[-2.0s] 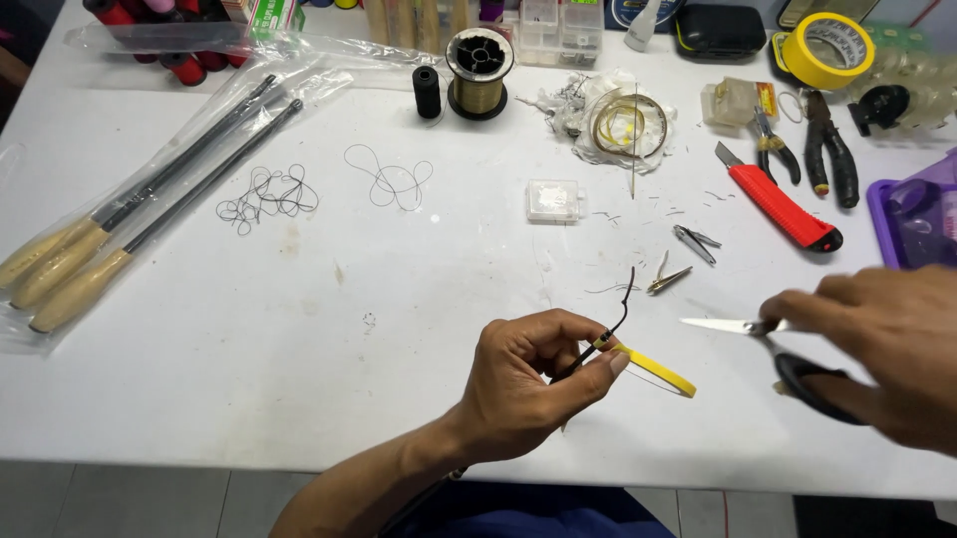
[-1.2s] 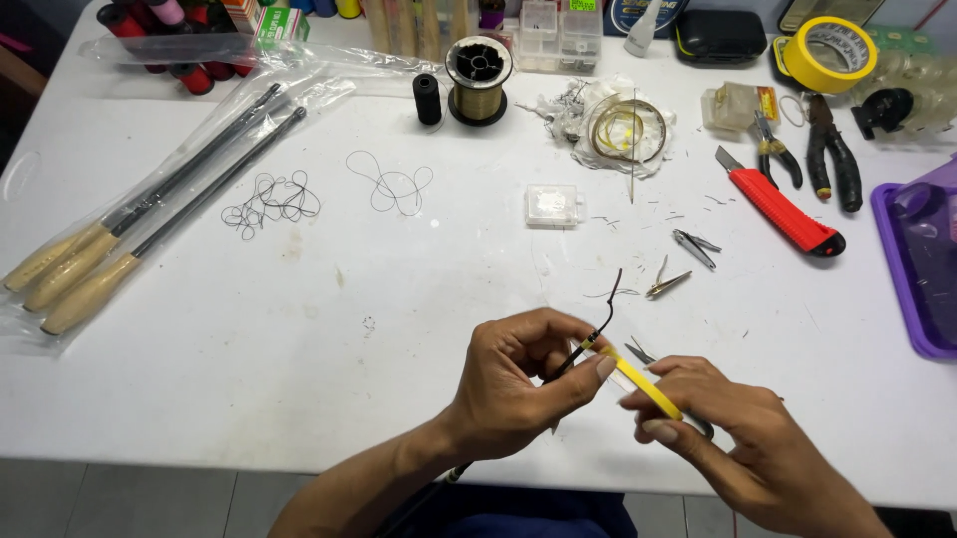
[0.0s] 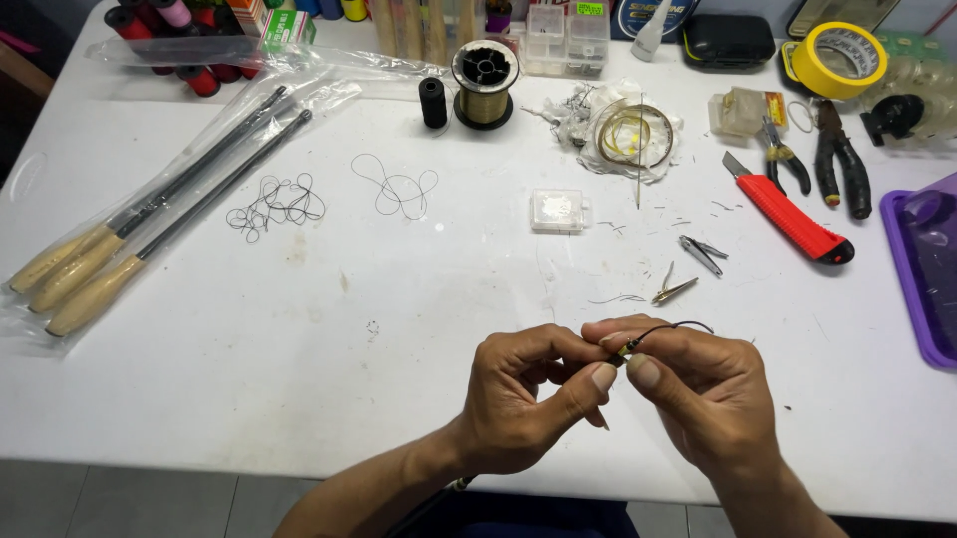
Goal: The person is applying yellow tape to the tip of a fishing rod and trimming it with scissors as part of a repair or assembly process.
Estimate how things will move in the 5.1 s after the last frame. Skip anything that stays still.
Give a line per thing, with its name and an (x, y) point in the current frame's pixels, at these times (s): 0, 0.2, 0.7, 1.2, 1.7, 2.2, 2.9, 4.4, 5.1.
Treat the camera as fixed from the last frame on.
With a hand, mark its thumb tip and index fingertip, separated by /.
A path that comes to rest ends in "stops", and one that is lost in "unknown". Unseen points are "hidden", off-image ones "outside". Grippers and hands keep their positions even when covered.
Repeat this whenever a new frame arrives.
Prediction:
black telescopic fishing rod: (610, 362) (616, 362) (621, 368) (621, 361) (622, 363) (615, 369) (614, 353) (573, 400) (560, 406)
thin yellow tape roll: hidden hidden hidden hidden hidden (688, 406) (688, 406) (736, 387) (714, 370)
left hand: (607, 375)/(613, 374) (612, 377)/(622, 372) (618, 387)/(625, 378) (614, 378)/(623, 375) (613, 379)/(621, 382) (607, 382)/(622, 372) (603, 368)/(562, 390) (619, 360)/(624, 341) (613, 357)/(632, 327)
right hand: (637, 367)/(617, 350) (635, 361)/(615, 354) (634, 364)/(636, 366) (638, 363)/(620, 348) (639, 365)/(633, 347) (673, 331)/(655, 327) (658, 312)/(652, 313) (767, 430)/(772, 426) (724, 405)/(746, 404)

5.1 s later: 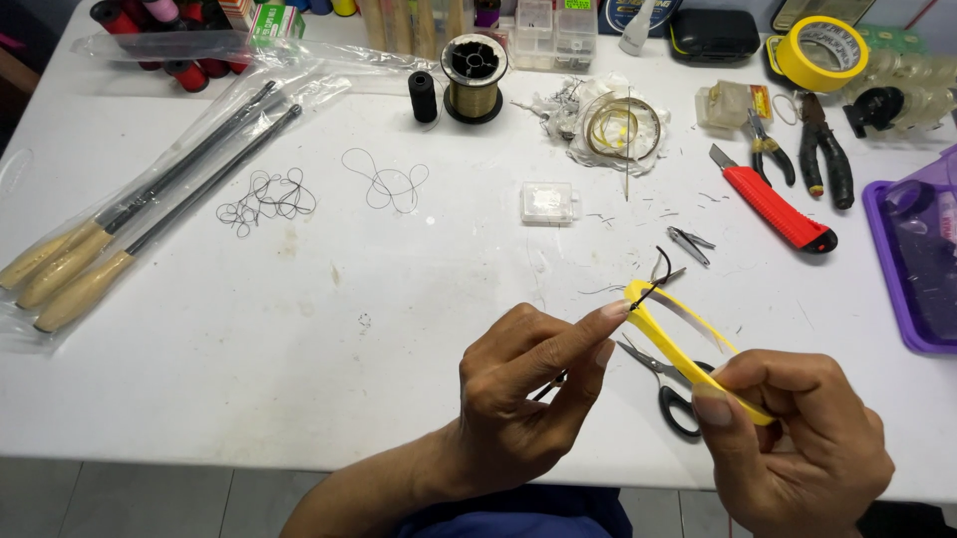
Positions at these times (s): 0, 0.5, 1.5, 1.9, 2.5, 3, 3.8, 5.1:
black telescopic fishing rod: (547, 389) (548, 389) (547, 394) (597, 337) (606, 337) (601, 342) (601, 344) (613, 344)
thin yellow tape roll: (698, 353) (698, 351) (700, 349) (692, 334) (676, 317) (669, 308) (675, 316) (659, 329)
left hand: (600, 340)/(616, 309) (598, 340)/(616, 310) (596, 342)/(617, 309) (593, 345)/(612, 306) (593, 353)/(618, 318) (584, 349)/(615, 319) (598, 359)/(595, 349) (611, 361)/(605, 385)
right hand: (709, 386)/(730, 385) (709, 384)/(731, 383) (711, 378)/(731, 380) (698, 360)/(714, 362) (671, 348)/(683, 394) (651, 329)/(699, 392) (662, 344)/(703, 403) (664, 367)/(673, 405)

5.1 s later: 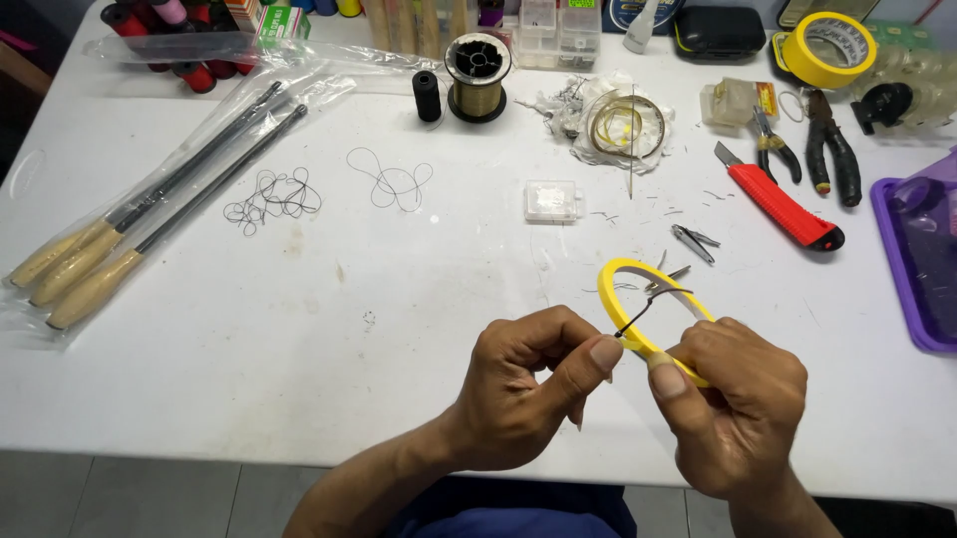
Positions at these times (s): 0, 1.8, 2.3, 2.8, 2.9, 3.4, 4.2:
black telescopic fishing rod: (613, 336) (586, 359) (593, 362) (585, 361) (587, 363) (589, 359) (600, 347)
thin yellow tape roll: (659, 321) (620, 371) (627, 371) (619, 368) (618, 371) (625, 368) (726, 382)
black-handled scissors: hidden (818, 379) (734, 352) (780, 359) (756, 376) (720, 405) (720, 405)
left hand: (611, 352)/(606, 377) (621, 365)/(617, 360) (627, 366)/(625, 357) (620, 366)/(616, 360) (620, 367)/(617, 361) (626, 366)/(621, 361) (602, 361)/(587, 283)
right hand: (664, 359)/(674, 398) (896, 437)/(795, 324) (816, 368)/(733, 319) (781, 405)/(773, 330) (758, 408)/(757, 359) (715, 400)/(689, 323) (708, 397)/(693, 370)

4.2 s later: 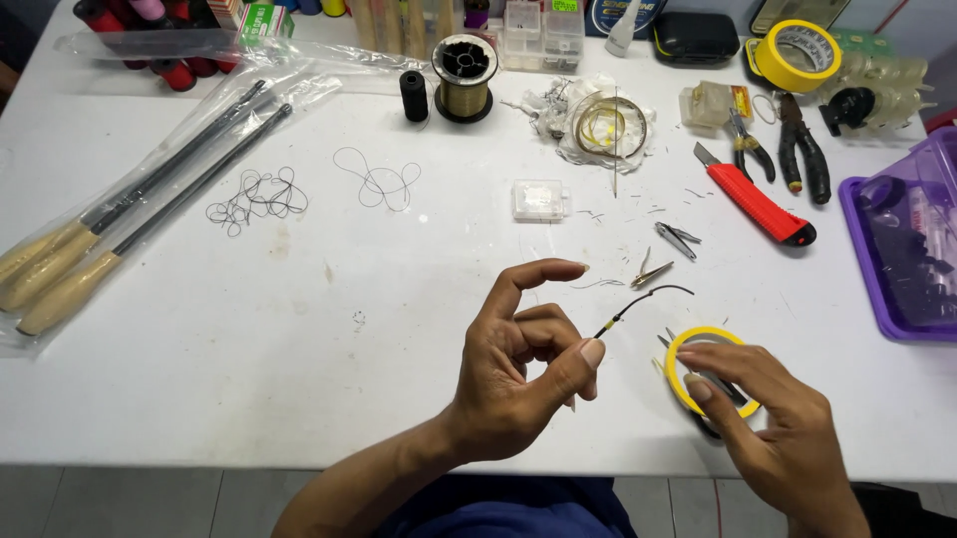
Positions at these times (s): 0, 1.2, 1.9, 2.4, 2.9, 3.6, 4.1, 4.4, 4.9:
black telescopic fishing rod: (595, 338) (508, 432) (511, 430) (499, 418) (458, 407) (481, 366) (460, 285) (484, 292) (527, 316)
thin yellow tape roll: (713, 372) (752, 389) (752, 389) (752, 389) (752, 389) (752, 389) (712, 375) (722, 377) (740, 271)
left hand: (598, 351)/(581, 276) (472, 396)/(472, 392) (364, 525)/(378, 504) (359, 532)/(372, 530) (343, 535)/(356, 526) (412, 473)/(416, 466) (425, 396)/(430, 378) (450, 398)/(452, 381) (486, 419)/(480, 404)
right hand: (696, 387)/(681, 361) (653, 329)/(652, 328) (649, 321)/(657, 321) (668, 299)/(662, 293) (645, 231)/(644, 206) (624, 304)/(601, 275) (687, 406)/(704, 390) (697, 410)/(708, 403) (714, 306)/(727, 302)

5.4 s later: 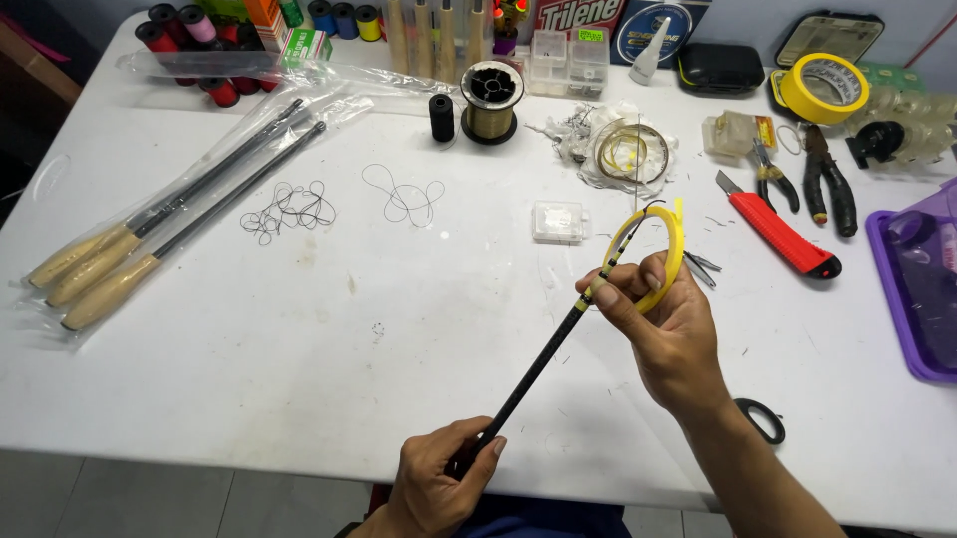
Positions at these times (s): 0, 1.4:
black telescopic fishing rod: (550, 350) (560, 288)
thin yellow tape roll: (643, 262) (671, 236)
left hand: (499, 442)/(495, 430) (585, 273)/(588, 278)
right hand: (602, 293)/(653, 288) (673, 252)/(672, 283)

